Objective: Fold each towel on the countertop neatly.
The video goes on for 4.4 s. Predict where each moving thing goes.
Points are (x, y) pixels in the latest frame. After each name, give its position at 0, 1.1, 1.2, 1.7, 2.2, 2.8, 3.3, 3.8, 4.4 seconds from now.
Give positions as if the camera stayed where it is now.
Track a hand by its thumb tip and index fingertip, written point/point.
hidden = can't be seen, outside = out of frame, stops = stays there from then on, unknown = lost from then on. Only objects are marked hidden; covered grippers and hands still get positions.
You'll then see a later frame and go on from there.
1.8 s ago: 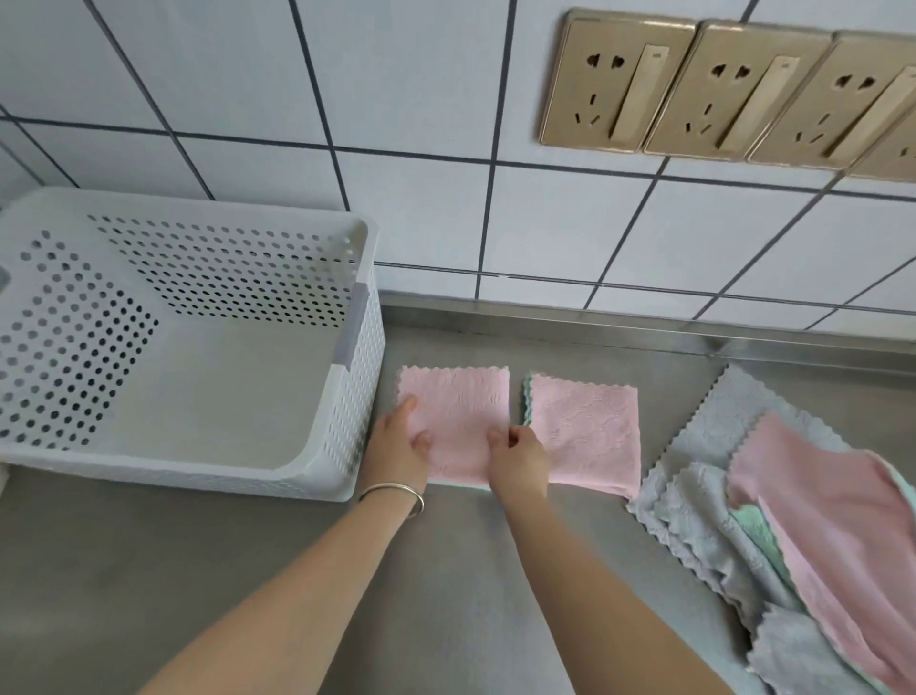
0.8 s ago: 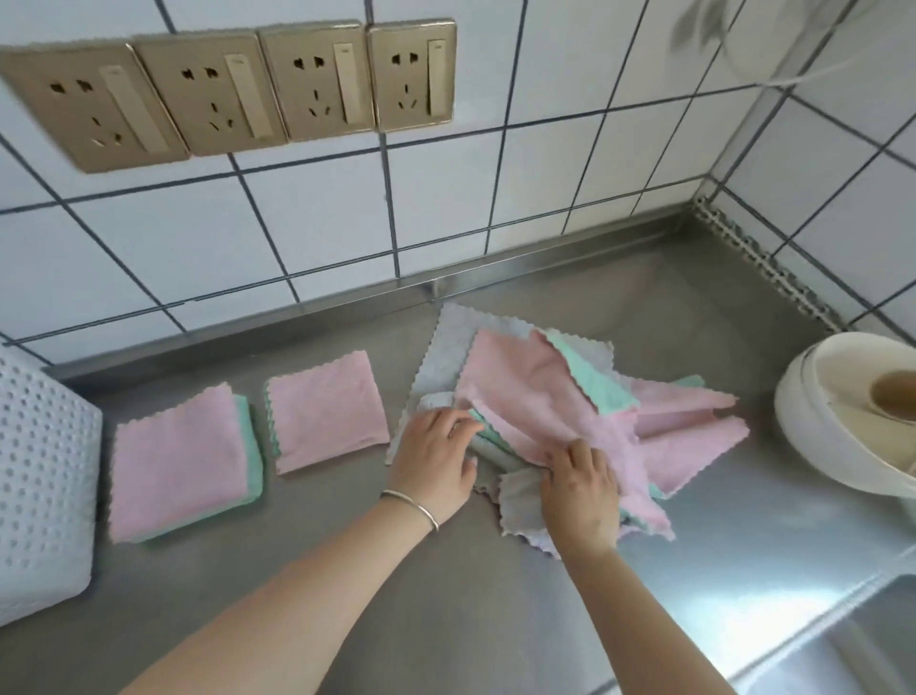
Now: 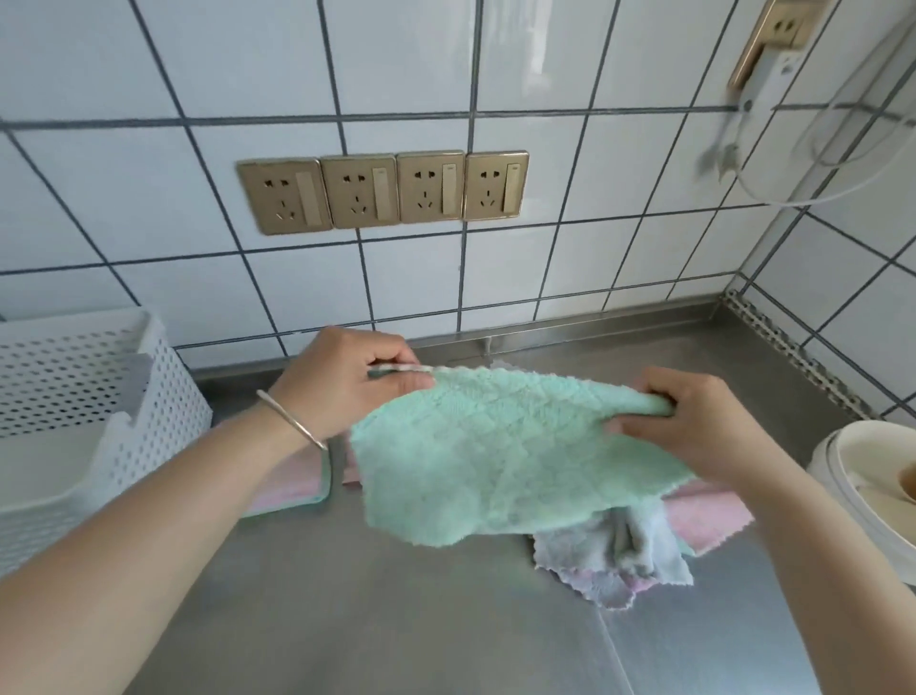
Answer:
green and pink towel: (508, 451) (338, 694) (341, 692) (356, 653) (358, 644) (348, 642) (316, 648) (275, 654) (285, 659)
left hand: (447, 387)/(428, 373) outside outside (234, 614)/(240, 608) (240, 601)/(232, 602) (371, 685)/(379, 605) (368, 579)/(364, 571) (230, 623)/(209, 661) (243, 634)/(211, 643)
right hand: (601, 423)/(648, 423) outside outside (446, 587)/(450, 602) (450, 570)/(456, 591) (468, 613)/(485, 614) (382, 672)/(384, 654) outside/(299, 656) outside/(328, 634)

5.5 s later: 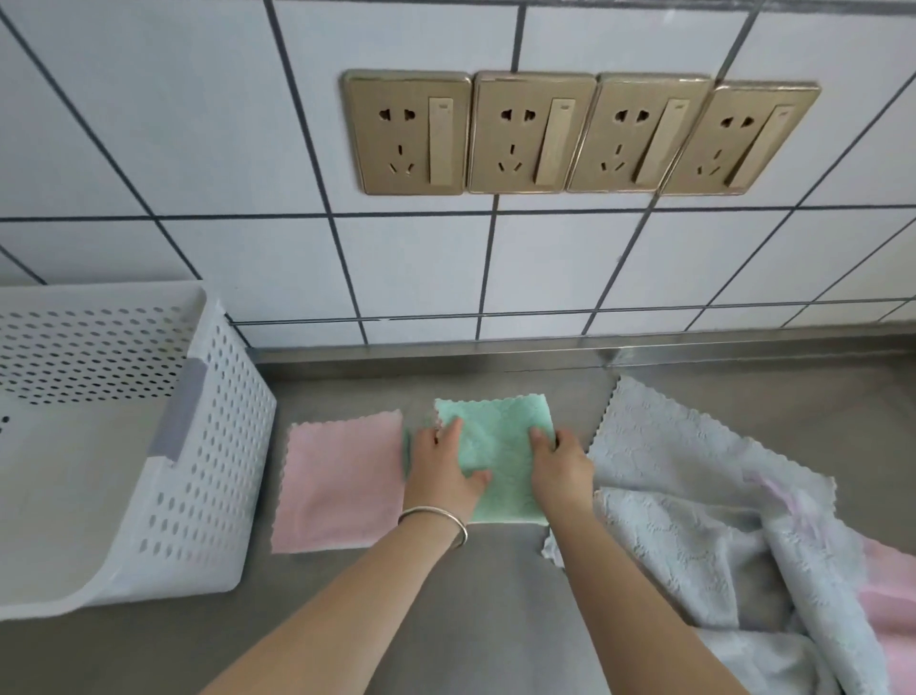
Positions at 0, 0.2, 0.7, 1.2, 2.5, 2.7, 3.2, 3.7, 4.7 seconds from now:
grey and purple towel: (809, 595) (809, 595) (809, 595) (773, 632) (447, 567) (441, 668) outside outside (457, 670)
left hand: (490, 466)/(460, 413) (484, 469)/(449, 420) (469, 483)/(451, 425) (682, 563)/(699, 513) (181, 533)/(188, 616) outside outside (310, 661)/outside outside/(473, 669)
right hand: (541, 427)/(541, 445) (533, 435)/(539, 448) (558, 464)/(573, 445) (816, 539)/(813, 525) (795, 532)/(777, 522) outside outside (583, 661)/outside outside

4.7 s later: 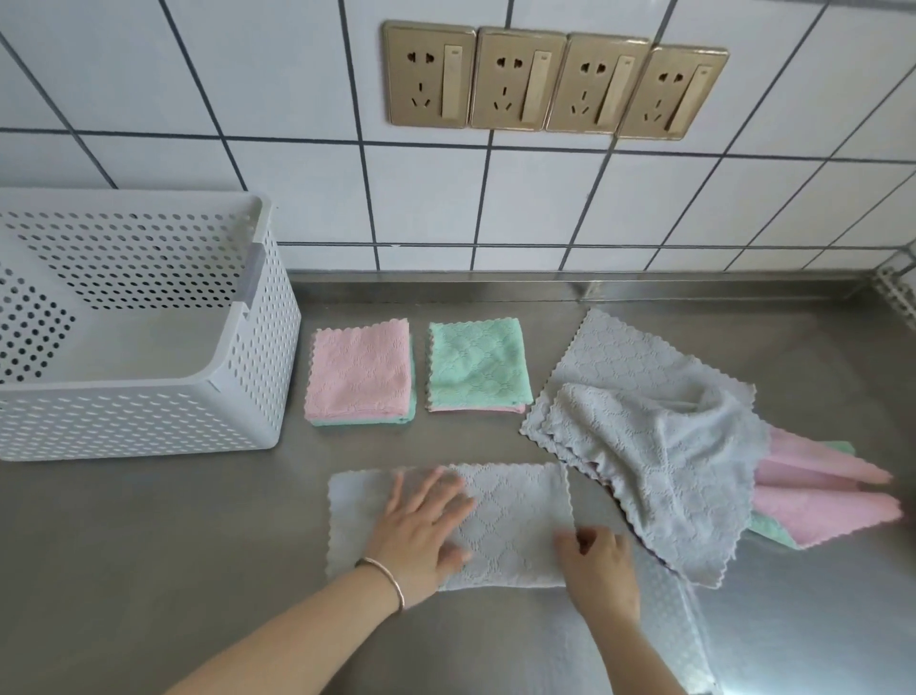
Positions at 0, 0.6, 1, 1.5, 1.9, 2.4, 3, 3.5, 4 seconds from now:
grey and purple towel: (451, 524) (443, 528) (416, 524) (403, 529) (391, 521) (374, 525) (377, 524) (367, 357) (366, 367)
left hand: (465, 554)/(465, 508) (510, 553)/(485, 471) (417, 497)/(414, 527) (371, 509)/(364, 506) (342, 489)/(338, 501) (309, 503)/(313, 495) (333, 501)/(314, 510) (333, 355)/(327, 322) (334, 372)/(324, 346)
right hand: (565, 533)/(578, 535) (560, 565)/(561, 560) (427, 595)/(415, 565) (422, 647)/(415, 551) (424, 637)/(408, 547) (396, 621)/(381, 566) (408, 515)/(410, 537) (400, 354)/(403, 377) (400, 362)/(412, 373)

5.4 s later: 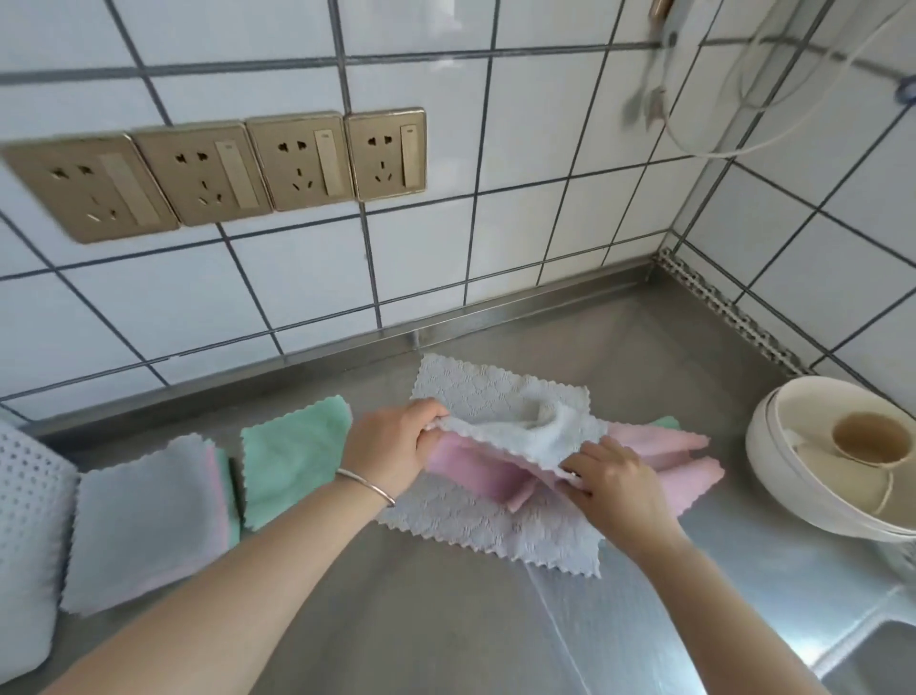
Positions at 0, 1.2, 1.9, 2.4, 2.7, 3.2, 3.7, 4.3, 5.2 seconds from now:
grey and purple towel: (504, 447) outside outside outside outside outside outside outside outside
left hand: (439, 423)/(442, 424) outside outside outside outside/(210, 682) outside/(316, 649) (284, 649)/outside outside outside
right hand: (560, 507)/(574, 495) outside (412, 630)/(407, 651) (400, 606)/(419, 625) (423, 639)/(444, 622) outside/(437, 681) outside outside outside/(277, 693)

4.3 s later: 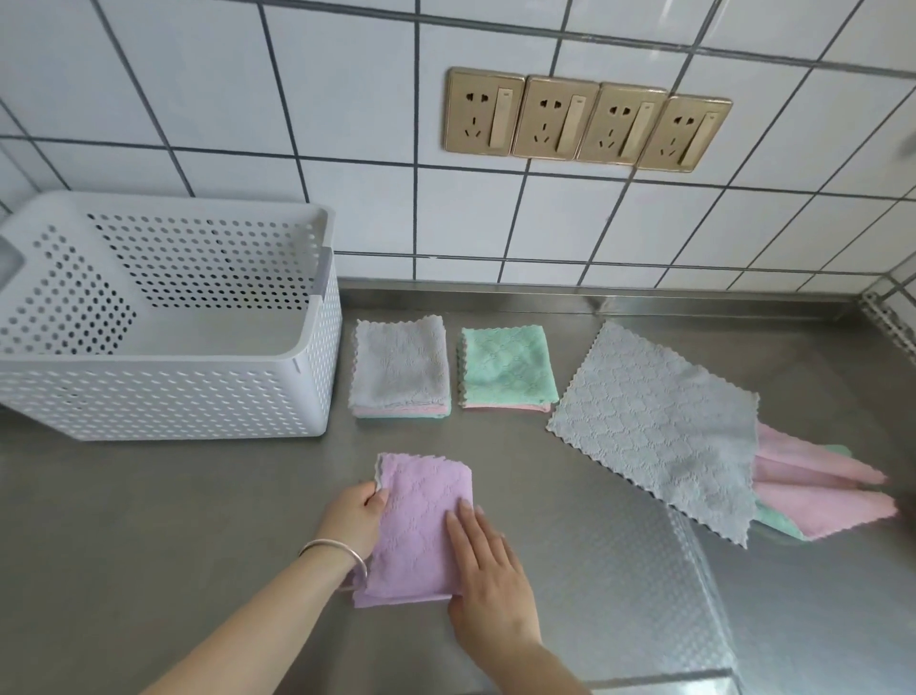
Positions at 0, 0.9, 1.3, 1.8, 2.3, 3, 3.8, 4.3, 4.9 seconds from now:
grey and purple towel: (417, 529) (415, 539) (460, 455) (510, 355) stops
grey and purple towel: (663, 424) (663, 424) (663, 424) (663, 424) (663, 424) (658, 444) (507, 364) (458, 564) (458, 549)
left hand: (379, 492)/(369, 512) (387, 533)/(353, 528) (430, 443)/(415, 441) (482, 360)/(473, 321) (499, 384)/(502, 340) (595, 455)/(624, 448) (367, 288)/(369, 304) (336, 633)/(315, 655) (342, 520)/(345, 530)
right hand: (453, 633)/(445, 527) (462, 545)/(472, 519) (503, 448)/(508, 465) (544, 348)/(545, 358) (577, 426)/(586, 427) (685, 516)/(672, 490) (677, 322)/(696, 351) (593, 612)/(591, 626) (567, 520)/(571, 536)

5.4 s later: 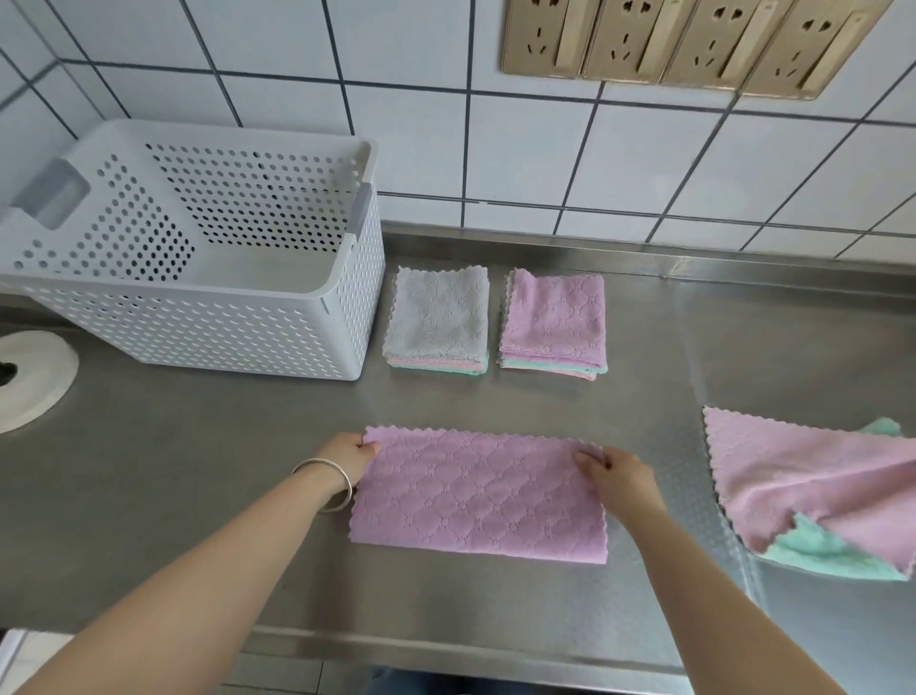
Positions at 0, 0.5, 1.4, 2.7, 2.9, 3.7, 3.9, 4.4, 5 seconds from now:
grey and purple towel: (479, 493) (479, 489) (432, 471) (427, 489) (429, 476) (451, 309) (449, 308) (442, 312) (442, 312)
left hand: (373, 441)/(371, 451) (448, 498)/(442, 458) (417, 440)/(413, 464) (391, 464)/(368, 461) (391, 450)/(376, 455) (395, 267)/(397, 281) (398, 264)/(396, 270) (408, 299)/(400, 283) (698, 528)/(733, 507)
right hand: (582, 455)/(588, 472) (565, 516)/(602, 519) (404, 514)/(403, 499) (460, 473)/(473, 480) (473, 463)/(474, 477) (494, 292)/(503, 298) (487, 297)/(503, 298) (495, 309)/(510, 302) (755, 566)/(757, 543)

